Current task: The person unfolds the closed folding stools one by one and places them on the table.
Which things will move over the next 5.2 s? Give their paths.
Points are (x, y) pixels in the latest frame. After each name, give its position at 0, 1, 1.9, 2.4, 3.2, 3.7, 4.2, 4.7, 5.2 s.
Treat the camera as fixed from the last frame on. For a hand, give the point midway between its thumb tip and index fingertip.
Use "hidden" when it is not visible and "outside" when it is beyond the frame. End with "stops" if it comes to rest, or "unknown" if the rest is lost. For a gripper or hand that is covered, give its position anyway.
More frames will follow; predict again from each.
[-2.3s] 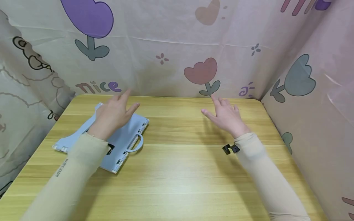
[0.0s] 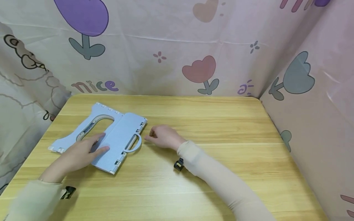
light blue and white folding stool: (111, 136) (130, 132) (159, 128) (170, 127) (177, 127) (179, 126) (183, 122) (183, 116) (182, 113)
left hand: (100, 140) (123, 136) (152, 137) (164, 138) (159, 144) (161, 145) (165, 142) (169, 141) (172, 141)
right hand: (143, 139) (154, 138) (178, 133) (190, 131) (198, 131) (201, 127) (205, 115) (205, 99) (200, 89)

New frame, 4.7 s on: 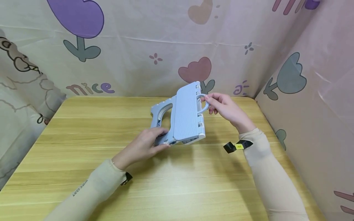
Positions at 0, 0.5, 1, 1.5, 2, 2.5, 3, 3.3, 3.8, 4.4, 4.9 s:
light blue and white folding stool: (180, 117) (179, 114) (180, 113) (178, 113) (176, 113) (175, 114) (172, 114) (170, 114) (168, 114) (165, 114) (165, 114)
left hand: (166, 142) (169, 142) (176, 141) (175, 141) (173, 141) (170, 140) (165, 140) (163, 140) (159, 139) (152, 139) (149, 138)
right hand: (201, 100) (196, 90) (186, 83) (177, 82) (174, 82) (175, 82) (175, 82) (174, 83) (172, 84) (170, 87) (171, 89)

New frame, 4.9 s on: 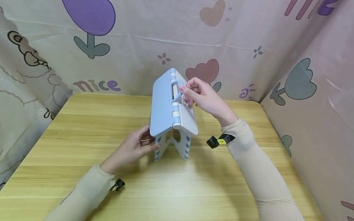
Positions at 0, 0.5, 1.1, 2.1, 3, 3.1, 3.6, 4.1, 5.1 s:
left hand: (155, 138) (153, 135) (147, 102) (161, 98) (154, 116) (153, 116) (151, 116) (149, 93) unknown
right hand: (180, 90) (183, 91) (184, 94) (182, 97) (189, 114) (188, 114) (190, 115) (193, 98) (180, 90)

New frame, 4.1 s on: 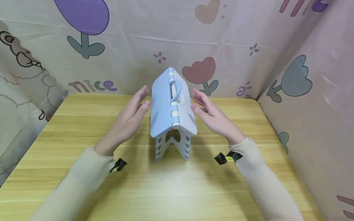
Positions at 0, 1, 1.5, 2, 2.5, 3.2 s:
right hand: (189, 97) (176, 88) (177, 90) (180, 91) (182, 92) (182, 96)

